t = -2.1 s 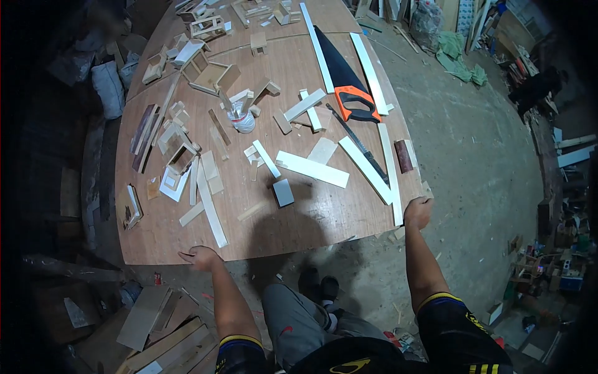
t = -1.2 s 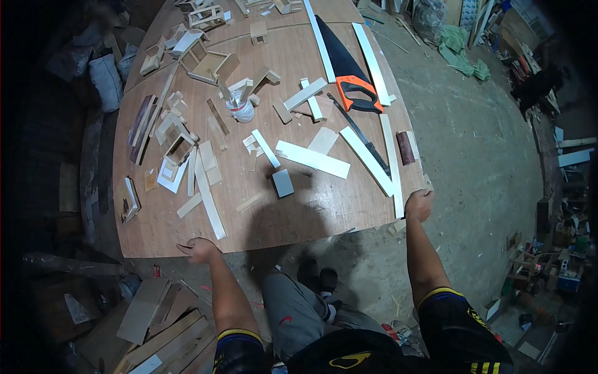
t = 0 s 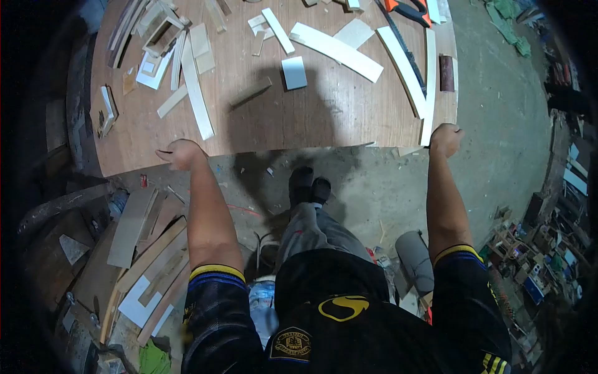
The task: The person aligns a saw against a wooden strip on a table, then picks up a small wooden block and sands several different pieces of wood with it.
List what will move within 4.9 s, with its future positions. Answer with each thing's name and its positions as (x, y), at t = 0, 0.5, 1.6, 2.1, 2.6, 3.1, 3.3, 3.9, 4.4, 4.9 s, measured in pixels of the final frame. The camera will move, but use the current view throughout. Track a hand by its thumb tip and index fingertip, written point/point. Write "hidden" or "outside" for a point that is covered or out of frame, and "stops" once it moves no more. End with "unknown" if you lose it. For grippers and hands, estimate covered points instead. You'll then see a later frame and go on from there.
left hand: (167, 150)/(159, 152) (168, 149)/(161, 151) (167, 149)/(158, 152) (167, 148)/(159, 152) (166, 151)/(155, 154) (167, 150)/(155, 152) (170, 153)/(157, 153) (168, 143)/(156, 145) (192, 125)/(176, 127) (183, 155)/(163, 147)
right hand: (456, 127)/(455, 131) (456, 126)/(456, 130) (456, 126)/(456, 130) (457, 126)/(456, 130) (456, 126)/(452, 131) (456, 125)/(452, 131) (455, 126)/(451, 133) (456, 132)/(447, 137) (455, 130)/(447, 133) (443, 168)/(442, 164)

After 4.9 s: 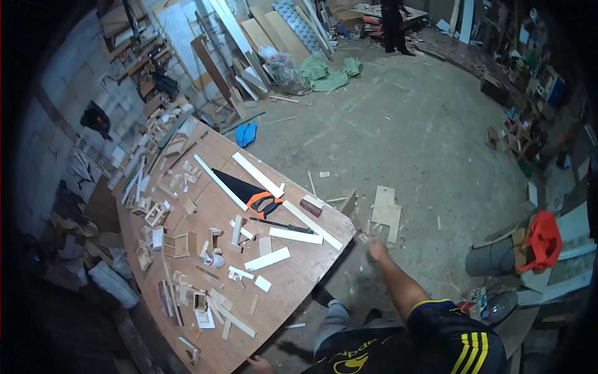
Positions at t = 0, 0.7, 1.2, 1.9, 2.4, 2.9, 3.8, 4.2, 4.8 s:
narrow black-handled saw: (282, 225) (282, 225) (282, 225) (282, 225) (282, 225) (282, 225) (282, 225) (277, 226) (267, 197)
medium-length white wooden strip: (296, 236) (296, 236) (296, 236) (296, 236) (280, 244) (329, 242) (293, 241) (299, 240) (299, 240)
left hand: (253, 354)/(239, 355) (325, 315)/(325, 321) (310, 260)/(310, 258) (306, 232)/(291, 245) (295, 242)/(291, 255) (339, 238)/(340, 245) (307, 242)/(298, 250) (302, 228)/(297, 235) (294, 206)/(296, 207)
right hand: (368, 238)/(370, 235) (454, 335)/(450, 335) (433, 288)/(431, 289) (452, 273)/(450, 275) (454, 180)/(452, 185) (437, 129)/(436, 133) (426, 163)/(426, 167) (422, 192)/(422, 196) (399, 180)/(398, 183)

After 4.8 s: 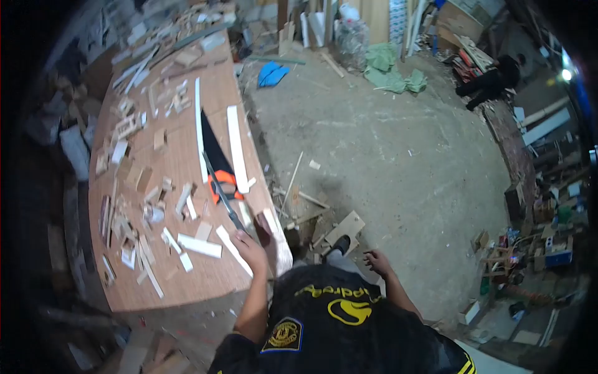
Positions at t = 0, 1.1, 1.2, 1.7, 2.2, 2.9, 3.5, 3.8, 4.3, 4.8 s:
narrow black-handled saw: (224, 198) (481, 233) (476, 219) (460, 154) (410, 106) (391, 76) (353, 61) (325, 59) (289, 75) (234, 67)
left hand: (242, 232)/(245, 231) (440, 247)/(436, 247) (429, 234)/(425, 234) (417, 173)/(414, 173) (404, 103)/(398, 104) (383, 70)/(382, 73) (326, 50)/(326, 52) (307, 52)/(309, 55) (267, 100)/(264, 104) (239, 74)/(238, 78)
right hand: (366, 254)/(363, 253) (461, 243)/(457, 244) (464, 237)/(460, 237) (455, 174)/(453, 174) (425, 121)/(422, 124) (408, 75)/(403, 78) (370, 58)/(366, 62) (338, 54)/(334, 56) (303, 58)/(299, 61) (252, 53)/(244, 57)

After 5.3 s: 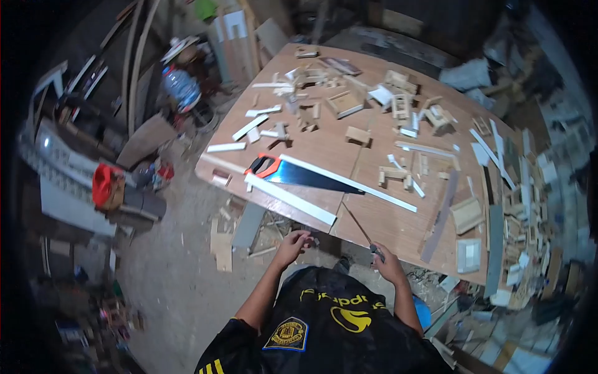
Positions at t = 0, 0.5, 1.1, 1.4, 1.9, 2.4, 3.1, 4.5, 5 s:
narrow black-handled saw: (363, 230) (304, 218) (220, 260) (186, 272) (180, 279) (130, 255) (107, 215) (202, 131) (195, 143)
left hand: (306, 234)/(309, 234) (251, 267)/(255, 264) (185, 285)/(190, 281) (179, 323)/(183, 319) (169, 323)/(173, 320) (123, 282)/(127, 281) (100, 213)/(106, 213) (155, 113)/(160, 116) (185, 77)/(189, 79)
right hand: (375, 256)/(374, 243) (323, 229)/(317, 220) (233, 265)/(229, 259) (192, 270)/(189, 265) (174, 278)/(173, 278) (125, 253)/(124, 253) (106, 217)/(106, 214) (181, 133)/(186, 134) (177, 140)/(178, 141)

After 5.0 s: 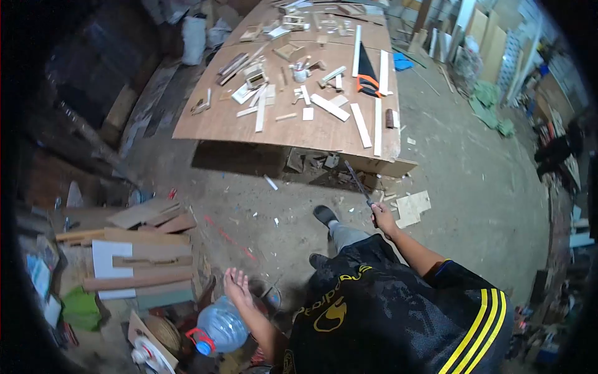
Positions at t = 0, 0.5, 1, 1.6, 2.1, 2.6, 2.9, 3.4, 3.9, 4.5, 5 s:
narrow black-handled saw: (360, 185) (365, 131) (364, 113) (362, 116) (363, 115) (362, 121) stops
left hand: (227, 274)/(229, 269) (252, 212)/(256, 211) (244, 188)/(247, 190) (242, 133)/(246, 136) (227, 131)/(232, 134) (243, 114)/(243, 113) (268, 119)/(267, 118) (330, 122)/(327, 121) (395, 211)/(393, 206) (416, 200)/(415, 204) (471, 175)/(470, 179)
right hand: (371, 205)/(369, 208) (370, 149)/(370, 142) (372, 128)/(373, 118) (368, 136)/(368, 130) (351, 132)/(357, 126) (299, 122)/(299, 117) (313, 124)/(313, 121) (377, 198)/(377, 192) (409, 274)/(411, 268) (424, 274)/(422, 270) (444, 274)/(443, 272)

